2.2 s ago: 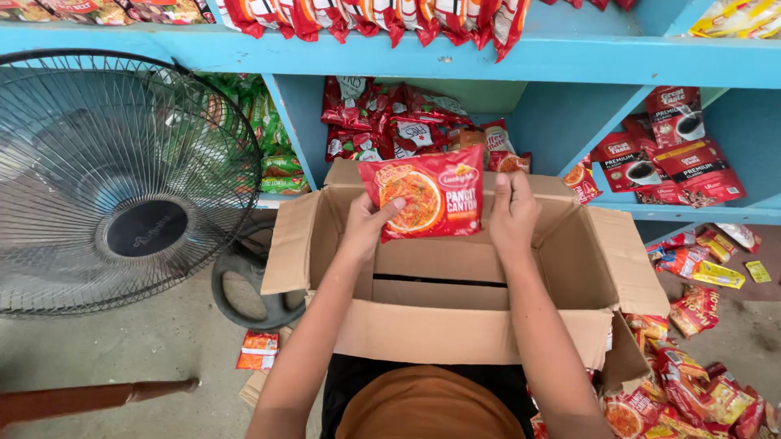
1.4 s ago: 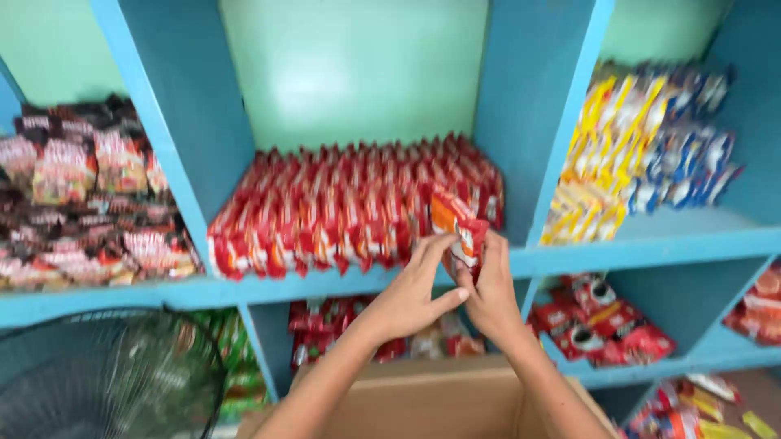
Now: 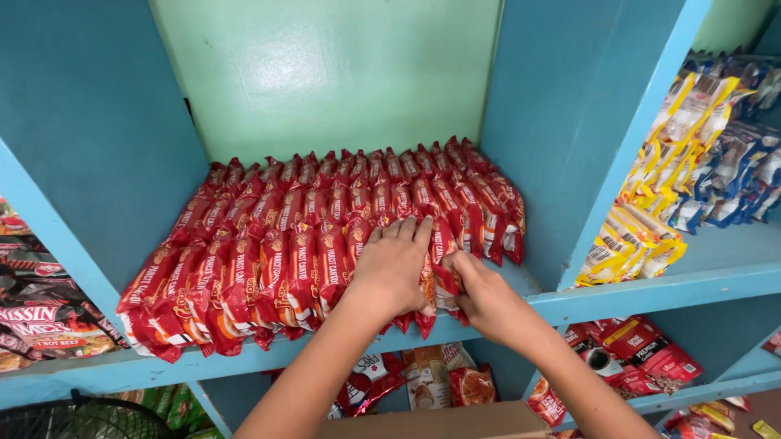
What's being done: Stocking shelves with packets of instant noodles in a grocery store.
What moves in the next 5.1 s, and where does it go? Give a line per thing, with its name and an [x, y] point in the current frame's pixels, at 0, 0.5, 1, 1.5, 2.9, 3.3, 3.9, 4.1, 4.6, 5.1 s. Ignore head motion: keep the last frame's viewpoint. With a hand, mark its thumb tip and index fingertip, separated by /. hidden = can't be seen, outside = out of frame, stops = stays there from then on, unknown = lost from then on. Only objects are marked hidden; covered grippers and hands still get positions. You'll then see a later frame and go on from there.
red Pancit Canton noodle packet: [447, 271] [450, 274] [440, 257] [468, 303] hidden hidden hidden hidden hidden hidden
large open cardboard box: [433, 423] [433, 423] [433, 423] [433, 423] outside outside outside stops
left hand: [428, 318]/[424, 217] [425, 307]/[421, 219] [431, 301]/[423, 214] outside/[457, 420] outside outside outside outside outside outside
right hand: [461, 304]/[448, 263] [466, 248]/[469, 222] [446, 246]/[448, 219] [639, 382]/[647, 325] [460, 396]/[446, 363] unknown

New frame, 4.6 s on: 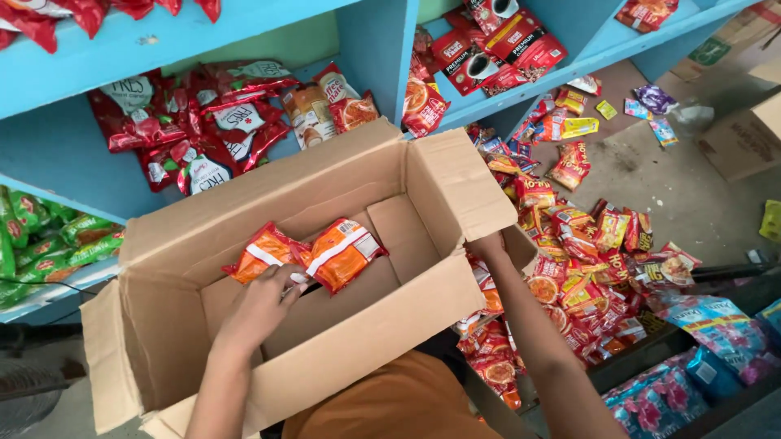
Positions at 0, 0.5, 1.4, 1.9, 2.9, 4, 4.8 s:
large open cardboard box: [299, 287] [299, 287] [299, 287] [299, 287] [290, 269] [321, 258] [323, 253]
bunch of red noodle packets: hidden hidden [348, 251] [278, 302] [290, 292] stops
left hand: [301, 287]/[300, 271] [307, 281]/[301, 270] [234, 308]/[217, 249] [290, 295]/[289, 287] [448, 252]/[445, 244] [474, 234]/[456, 242] [470, 229]/[458, 235]
right hand: [462, 226]/[462, 207] [498, 194]/[498, 178] [350, 279]/[360, 235] [479, 215]/[474, 212] [431, 267]/[451, 238] [434, 252]/[460, 237] [424, 255]/[435, 250]

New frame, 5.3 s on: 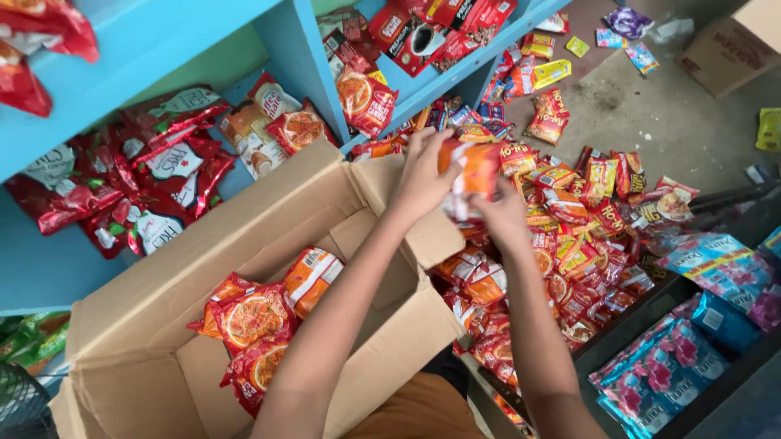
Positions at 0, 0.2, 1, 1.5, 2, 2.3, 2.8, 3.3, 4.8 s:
large open cardboard box: [256, 311] [256, 311] [256, 311] [248, 300] [266, 271] [259, 274] [252, 300] [235, 292] [235, 292]
bunch of orange and red noodle packets: [470, 177] [510, 127] [307, 300] [337, 302] stops
bunch of orange and red noodle packets: hidden hidden hidden [369, 161] [368, 155] [380, 154] [393, 164] [395, 186] [238, 323]
red Pancit Canton noodle packet: [365, 101] [365, 101] [365, 101] [365, 101] [365, 101] [365, 101] [365, 101] [365, 101] [390, 72]
left hand: [459, 163]/[444, 132] [473, 143]/[442, 83] [259, 262]/[268, 259] [391, 192]/[374, 180] [390, 192]/[376, 203] [389, 187]/[379, 197] [384, 187]/[378, 190] [370, 214]/[352, 134] [230, 181]/[237, 177]
right hand: [468, 198]/[477, 183] [495, 175]/[538, 148] [341, 305]/[338, 275] [394, 230]/[394, 229] [375, 189]/[353, 142] [372, 183]/[362, 163] [415, 170]/[413, 155] [436, 179]/[437, 177] [406, 86]/[411, 76]

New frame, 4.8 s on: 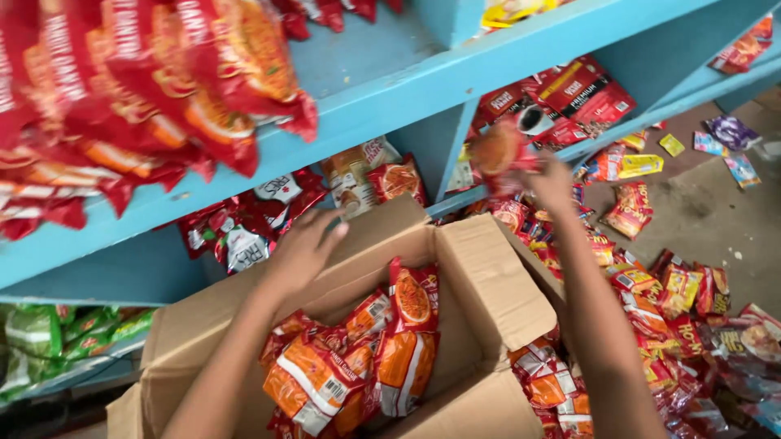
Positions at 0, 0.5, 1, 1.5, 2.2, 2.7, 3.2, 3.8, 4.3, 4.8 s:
large open cardboard box: [354, 341] [329, 367] [324, 359] [320, 350] [320, 355] [332, 369] [332, 369] [332, 345] [366, 346] [383, 380]
red Pancit Canton noodle packet: [503, 156] [429, 360] stops
pair of red Pancit Canton noodle packets: [398, 182] [398, 182] [392, 176] [392, 207] [379, 196] [354, 272] [361, 345] stops
stack of orange and red noodle packets: hidden hidden hidden hidden hidden hidden hidden [513, 315] [515, 308] [531, 323]
left hand: [346, 234]/[345, 226] [392, 251]/[404, 263] [397, 266]/[385, 288] [396, 263]/[399, 274] [392, 256]/[375, 261] [379, 252]/[379, 228] [381, 255]/[390, 253] [540, 322]/[528, 310] [529, 315]/[515, 307] [546, 328]/[562, 263]
right hand: [516, 174]/[523, 165] [433, 277]/[430, 264] [401, 223]/[382, 207] [398, 193]/[391, 189] [382, 180]/[382, 176] [398, 300]/[389, 292] [615, 322]/[601, 315] [500, 329]/[539, 314] [501, 324]/[541, 320] [545, 343]/[573, 330]

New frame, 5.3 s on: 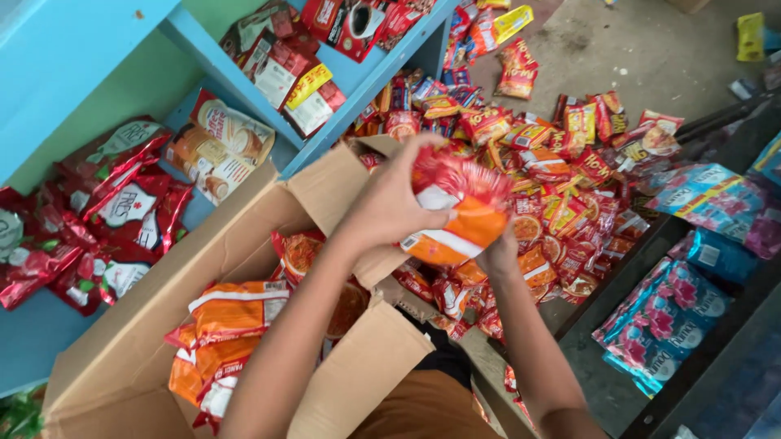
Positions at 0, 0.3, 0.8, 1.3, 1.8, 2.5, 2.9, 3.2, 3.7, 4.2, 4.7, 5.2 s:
stack of orange and red noodle packets: [456, 207] [291, 279] [158, 427] [176, 409] [184, 383] stops
orange and red noodle packet: hidden hidden hidden [477, 189] [322, 376] [206, 435] [219, 437] stops
bunch of red Pancit Canton noodle packets: hidden hidden hidden hidden hidden [402, 274] [402, 274] [402, 274] [409, 272] [430, 232] [372, 339] [188, 367]
left hand: [450, 217]/[436, 138] [280, 315]/[203, 190] [140, 414]/[106, 384] [159, 370]/[143, 330] [314, 415]/[286, 338] outside/[183, 394] [224, 365]/[198, 339] [279, 333]/[260, 302] [272, 339]/[253, 308] [329, 329]/[327, 298] [328, 365]/[261, 244] [102, 398]/[119, 365]
right hand: [499, 218]/[469, 201] [436, 246]/[449, 220] [436, 230]/[446, 212] [478, 199]/[501, 174] [410, 357]/[399, 270] [400, 291]/[410, 262] [409, 291]/[411, 260] [415, 283]/[409, 267] [424, 284]/[420, 261] [444, 247]/[446, 233] [388, 283]/[387, 254] [276, 377]/[261, 347]

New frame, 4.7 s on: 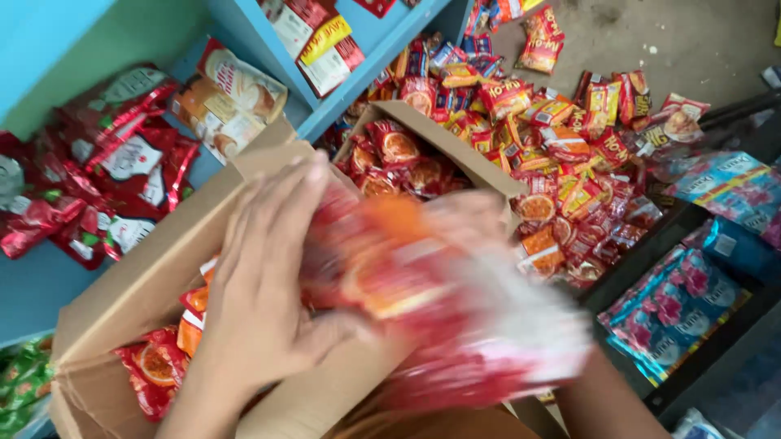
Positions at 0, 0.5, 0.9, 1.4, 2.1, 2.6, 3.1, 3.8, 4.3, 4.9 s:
large open cardboard box: [244, 311] [244, 311] [244, 311] [265, 281] [264, 294] stops
bunch of red Pancit Canton noodle packets: [421, 293] [221, 312] [324, 254] [324, 254] [324, 254] [324, 254] [324, 254] [324, 254] [324, 254] hidden
red Pancit Canton noodle packet: hidden hidden hidden hidden [494, 172] [302, 219] [214, 288] [224, 284] [217, 289] [232, 270]
red Pancit Canton noodle packet: hidden hidden hidden hidden hidden hidden hidden hidden [488, 122] [320, 213]
left hand: [380, 313]/[325, 180] [139, 333]/[150, 305] [234, 253]/[229, 251] [475, 162]/[467, 148] [480, 196]/[488, 147] [309, 254]/[256, 220] [192, 278]/[163, 262] [195, 273]/[179, 264] [196, 303]/[165, 273] [229, 266]/[172, 239]
right hand: [429, 241]/[432, 212] [308, 328]/[294, 298] [430, 180]/[432, 154] [422, 234]/[432, 197] [499, 199]/[498, 154] [468, 181]/[462, 160] [392, 180]/[393, 150] [433, 170]/[420, 156] [503, 124]/[509, 112] [360, 188]/[346, 170]

